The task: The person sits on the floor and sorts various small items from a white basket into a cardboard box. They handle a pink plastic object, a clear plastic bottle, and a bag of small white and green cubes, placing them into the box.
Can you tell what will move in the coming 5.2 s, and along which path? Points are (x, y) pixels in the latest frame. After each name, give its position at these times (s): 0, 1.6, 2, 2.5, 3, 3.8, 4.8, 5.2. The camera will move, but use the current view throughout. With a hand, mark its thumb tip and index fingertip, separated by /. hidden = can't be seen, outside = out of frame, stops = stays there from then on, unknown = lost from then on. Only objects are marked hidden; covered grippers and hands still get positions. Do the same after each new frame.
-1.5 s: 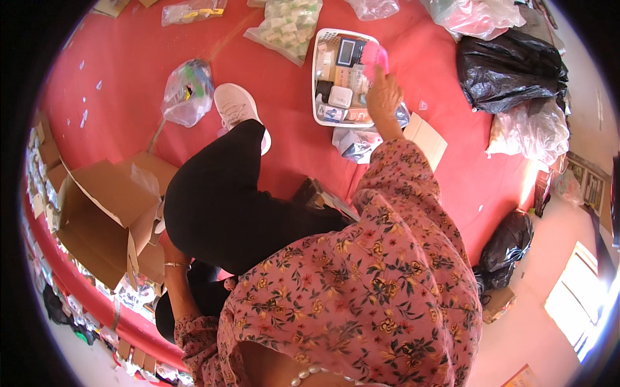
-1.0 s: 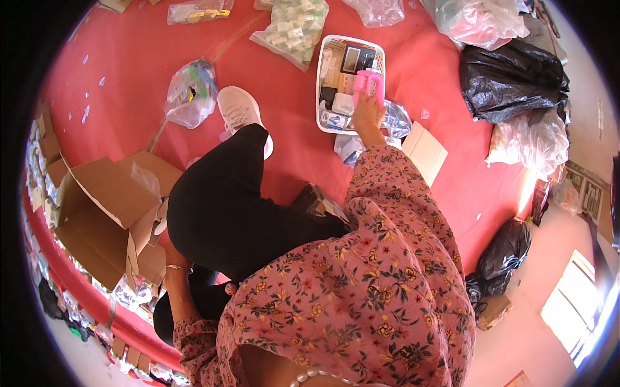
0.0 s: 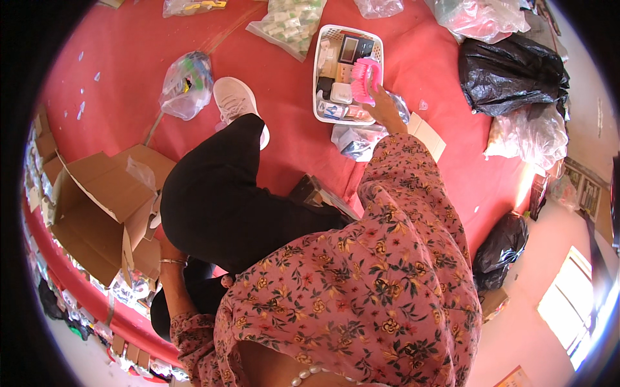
pink scrub brush with handle: (364, 80) (365, 81) (365, 81) (365, 81) (365, 81) (365, 81) (386, 65) (354, 88)
small gray tool in clear wrapper: hidden (394, 89) (370, 80) (366, 65) (364, 74) (325, 141) stops
right hand: (363, 103)/(372, 80) (397, 96)/(396, 97) (369, 104)/(367, 106) (377, 74)/(373, 74) (378, 82)/(375, 84) (351, 134)/(354, 133) (404, 76)/(398, 70) (372, 104)/(372, 109)

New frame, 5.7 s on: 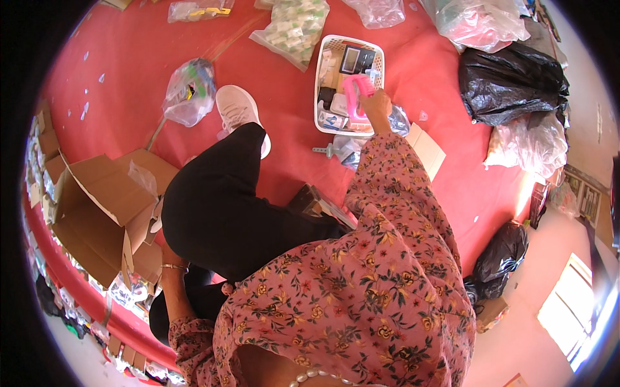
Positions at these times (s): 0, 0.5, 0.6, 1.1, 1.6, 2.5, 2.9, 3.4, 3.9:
pink scrub brush with handle: (358, 97) (368, 89) (368, 91) (368, 90) (365, 90) (364, 92) (370, 91) (369, 87) (374, 93)
right hand: (362, 96)/(377, 95) (368, 93)/(386, 93) (368, 92)/(385, 92) (332, 106)/(339, 100) (358, 87)/(362, 85) (366, 94)/(389, 93) (376, 93)/(390, 88) (357, 99)/(364, 89) (339, 112)/(343, 95)

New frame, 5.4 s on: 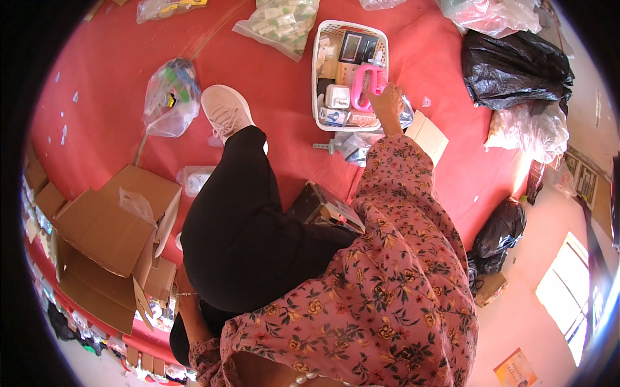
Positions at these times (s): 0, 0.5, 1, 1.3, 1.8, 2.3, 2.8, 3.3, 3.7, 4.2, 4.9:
clear bag of green and multicolored items: (171, 99) (171, 99) (171, 99) (171, 99) (171, 99) (171, 99) (177, 93) (161, 116) stops
long clear packet with yellow tools: (171, 8) (171, 8) (171, 8) (171, 8) (171, 8) (171, 8) (171, 8) (171, 8) outside (174, 3) (211, 43)
right hand: (370, 92)/(390, 87) (366, 82)/(388, 75) (350, 92)/(362, 73) (353, 77)/(361, 60) (176, 107)/(174, 97) (184, 170)/(182, 167) (165, 118)/(166, 112) (138, 116)/(140, 114) (186, 18)/(181, 11) (204, 20)/(196, 16) (214, 61)/(228, 47)

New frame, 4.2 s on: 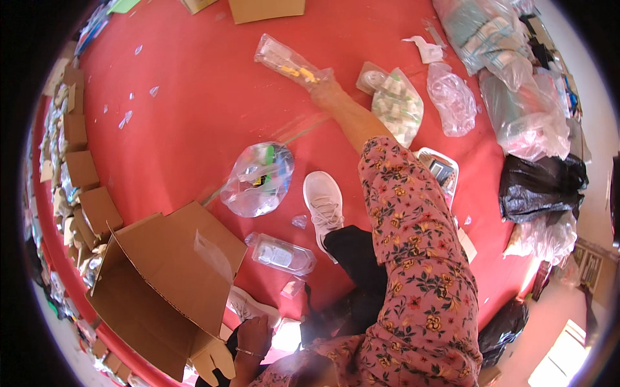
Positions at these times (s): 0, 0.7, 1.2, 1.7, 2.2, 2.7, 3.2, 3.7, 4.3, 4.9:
small gray tool in clear wrapper: (387, 249) (387, 249) (387, 249) (387, 249) (387, 249) (387, 249) (387, 249) (377, 249) (430, 199) (417, 186)
long clear packet with yellow tools: (290, 63) (316, 126) (321, 121) (415, 191) stops
left hand: (271, 332)/(266, 322) (278, 331)/(273, 323) (274, 331)/(269, 319) (276, 328)/(270, 316) (277, 327)/(273, 319) (270, 325)/(267, 318) (262, 357)/(256, 343) (261, 335)/(254, 324) (267, 331)/(258, 321) (266, 333)/(260, 326)
right hand: (310, 97)/(301, 87) (312, 145)/(325, 133) (317, 133)/(316, 134) (416, 188)/(420, 185) (414, 178)/(419, 164) (437, 212)/(440, 204) (392, 264)/(391, 260) (378, 252)/(378, 248) (431, 200)/(431, 198) (421, 190)/(426, 181)

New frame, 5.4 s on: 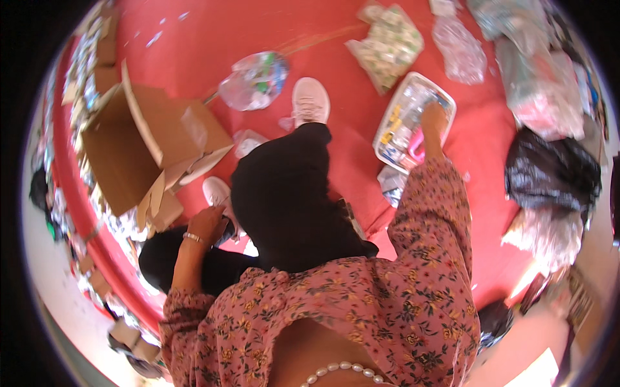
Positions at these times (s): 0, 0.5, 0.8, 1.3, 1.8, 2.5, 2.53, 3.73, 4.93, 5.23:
clear blister pack with white item: (248, 143) (248, 143) (248, 143) (248, 143) (248, 143) (257, 154) (256, 154) (221, 81) (433, 130) (410, 116)
left hand: (222, 221)/(221, 213) (230, 200)/(228, 200) (212, 203)/(213, 203) (211, 196)/(218, 186) (217, 210)/(216, 204) (229, 224)/(229, 222) (230, 225)/(229, 224) (235, 206)/(235, 193) (224, 212)/(223, 196) (223, 216)/(222, 202)
right hand: (425, 107)/(427, 104) (408, 154)/(408, 150) (399, 213)/(399, 212) (393, 209)/(393, 208) (426, 110)/(418, 104) (268, 157)/(274, 140) (267, 158)/(272, 139) (225, 82)/(236, 89) (443, 130)/(451, 138) (421, 117)/(422, 123)

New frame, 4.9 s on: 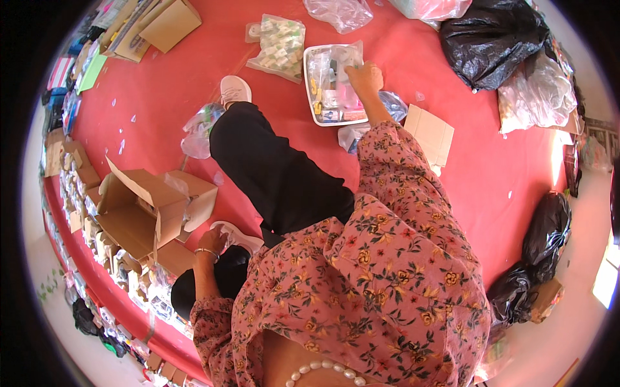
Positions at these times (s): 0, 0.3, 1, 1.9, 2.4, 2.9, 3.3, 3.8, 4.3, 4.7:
clear blister pack with white item: (343, 75) (325, 81) (325, 77) (320, 83) stops
clear bag of dark and red packaged goods: (353, 137) (353, 137) (353, 137) (369, 137) (369, 139) (380, 140) (361, 67) (347, 65) stops
right hand: (347, 69)/(362, 70) (331, 74)/(335, 78) (311, 95)/(340, 76) (377, 141)/(380, 130) (375, 149)/(378, 153) (393, 130)/(391, 128) (382, 68)/(375, 66) (343, 75)/(361, 65) (338, 82)/(354, 62) (359, 73)/(370, 64)

